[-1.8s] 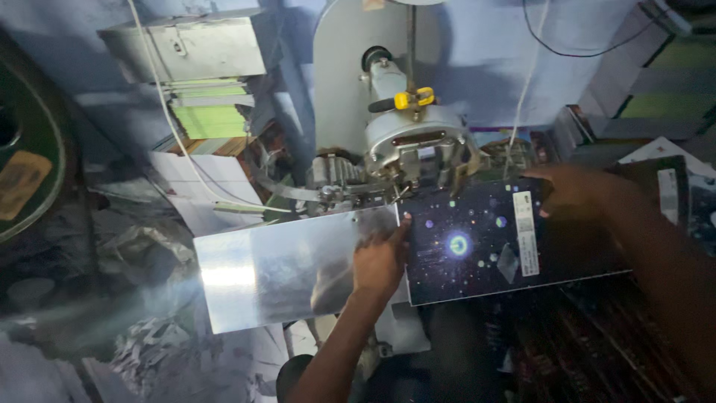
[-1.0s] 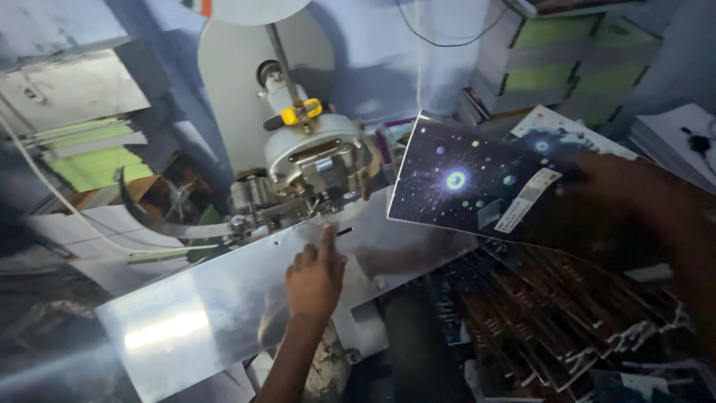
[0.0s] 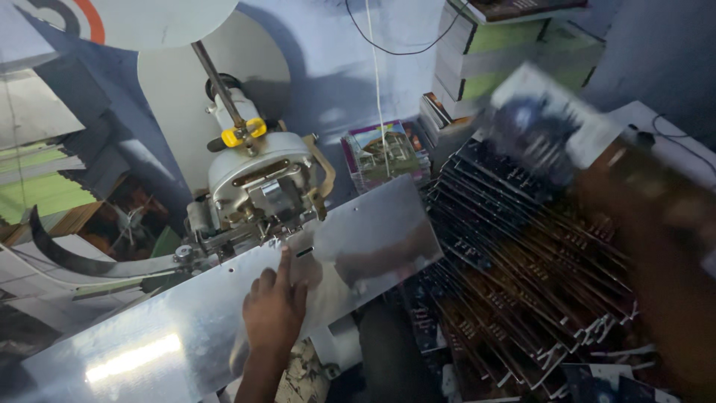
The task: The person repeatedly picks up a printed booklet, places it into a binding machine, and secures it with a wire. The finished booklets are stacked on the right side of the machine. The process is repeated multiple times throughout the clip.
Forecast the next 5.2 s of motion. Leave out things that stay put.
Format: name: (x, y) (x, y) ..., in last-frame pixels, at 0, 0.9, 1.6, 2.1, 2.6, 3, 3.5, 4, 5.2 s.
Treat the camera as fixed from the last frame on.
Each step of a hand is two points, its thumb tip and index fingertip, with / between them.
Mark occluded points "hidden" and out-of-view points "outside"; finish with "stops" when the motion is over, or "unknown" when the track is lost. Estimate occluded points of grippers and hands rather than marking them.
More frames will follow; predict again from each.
blue and brown printed booklet: (604, 157) (497, 206) (497, 206) (497, 206) hidden hidden hidden hidden hidden
left hand: (304, 285)/(285, 248) (302, 290)/(281, 253) (235, 296)/(233, 295) (186, 324)/(169, 312) (100, 386)/(56, 366) outside outside outside outside
right hand: (585, 190)/(580, 168) (399, 231)/(388, 214) (286, 284)/(265, 264) (216, 298)/(189, 278) (165, 307)/(159, 270) (161, 313)/(159, 278) (161, 318)/(160, 286) (163, 320)/(162, 288) outside

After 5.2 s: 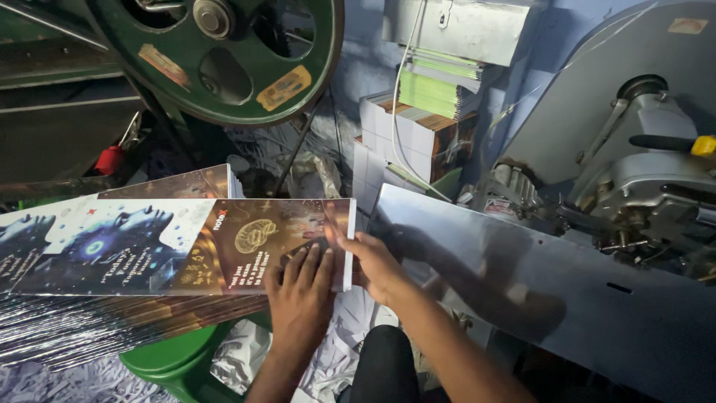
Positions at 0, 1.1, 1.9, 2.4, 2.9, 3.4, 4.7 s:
blue and brown printed booklet: (192, 246) (247, 243) (250, 243) (282, 253) (325, 247) (334, 247) (342, 211)
left hand: (329, 283)/(326, 250) (325, 192)/(321, 183) (315, 189)/(314, 188) (348, 209)/(343, 200) (293, 191)/(268, 198) (238, 181)/(224, 181) (171, 166)/(159, 141)
right hand: (343, 239)/(333, 238) (398, 243)/(395, 228) (386, 259)/(384, 239) (431, 282)/(425, 272) (485, 287)/(472, 282) (495, 288)/(480, 285) (591, 245)/(511, 263)

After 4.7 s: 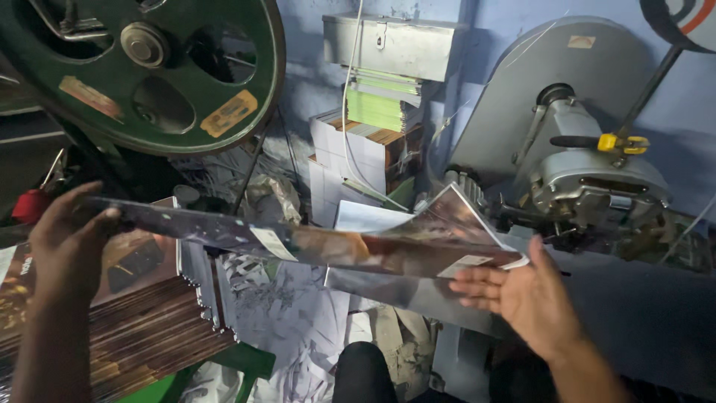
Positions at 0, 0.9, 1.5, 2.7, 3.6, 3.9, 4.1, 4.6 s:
blue and brown printed booklet: (296, 243) (303, 243) (267, 200) (366, 257) (420, 267) (428, 269) stops
left hand: (112, 214)/(97, 188) (145, 169)/(135, 146) (97, 118)/(81, 91) (267, 196)/(264, 187) (313, 209)/(306, 193) (318, 210)/(313, 194) stops
right hand: (530, 243)/(466, 269) (502, 306)/(490, 309) (446, 292)/(431, 281) (511, 261)/(514, 272) (574, 266)/(604, 248) (580, 275)/(591, 246) stops

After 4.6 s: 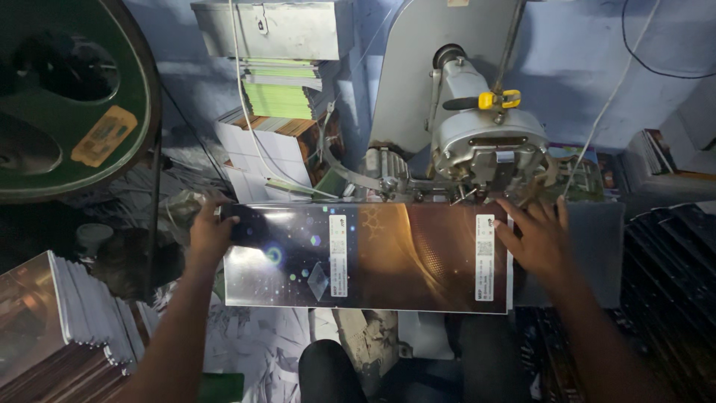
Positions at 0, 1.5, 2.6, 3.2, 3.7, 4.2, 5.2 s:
blue and brown printed booklet: (359, 255) (422, 257) (460, 258) (500, 258) (504, 258) (537, 258) (565, 259)
left hand: (236, 220)/(226, 202) (294, 220)/(285, 202) (325, 226)/(311, 214) (354, 232)/(358, 220) (361, 235)/(364, 219) (388, 237)/(393, 221) (412, 244)/(426, 219)
right hand: (496, 228)/(501, 199) (489, 223)/(495, 198) (510, 215)/(525, 201) (501, 220)/(513, 200) (503, 220)/(515, 199) (487, 222)/(499, 199) (482, 221)/(492, 200)

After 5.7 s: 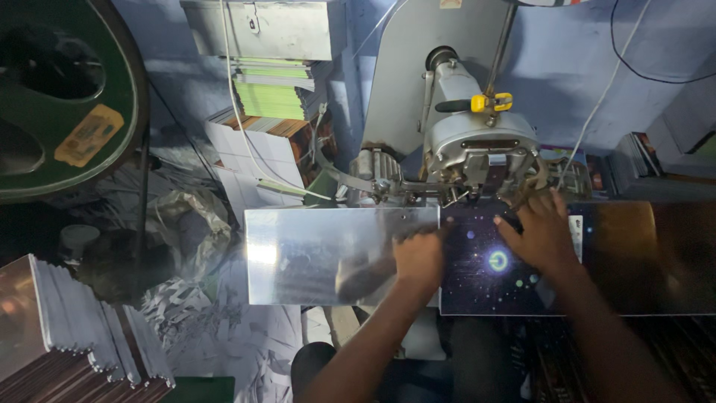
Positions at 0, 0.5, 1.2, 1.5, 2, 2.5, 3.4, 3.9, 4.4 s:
blue and brown printed booklet: (591, 259) (599, 257) (615, 257) (639, 258) outside outside outside stops
left hand: (444, 247)/(452, 222) (448, 250)/(452, 222) (459, 264)/(453, 219) (459, 265)/(449, 221) (455, 266)/(448, 223) (454, 267)/(447, 224) (457, 271)/(449, 227) (461, 270)/(454, 222) (420, 262)/(423, 252)
right hand: (497, 222)/(508, 197) (498, 224)/(508, 201) (592, 242)/(579, 198) (614, 241)/(605, 201) outside outside (684, 285)/(697, 254) (601, 240)/(617, 207) (492, 246)/(494, 220)

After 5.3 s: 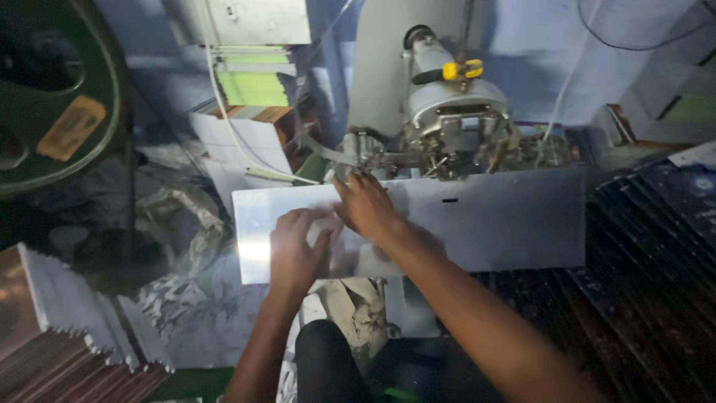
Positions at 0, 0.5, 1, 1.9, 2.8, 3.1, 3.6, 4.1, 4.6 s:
blue and brown printed booklet: (16, 302) (16, 302) (16, 302) outside outside outside outside outside (46, 322)
left hand: (327, 233)/(323, 216) (214, 264)/(198, 244) (94, 313)/(14, 293) (67, 338)/(48, 326) (167, 321)/(150, 306) (100, 268)/(87, 245) (123, 258)/(110, 245) (121, 259)/(108, 249) (136, 241)/(119, 234)
right hand: (333, 207)/(337, 180) (313, 211)/(325, 183) (311, 212)/(327, 188) (308, 211)/(319, 176) (175, 288)/(169, 280) (192, 275)/(183, 262) (215, 272)/(211, 264) (219, 292)/(213, 288) (269, 258)/(262, 253)

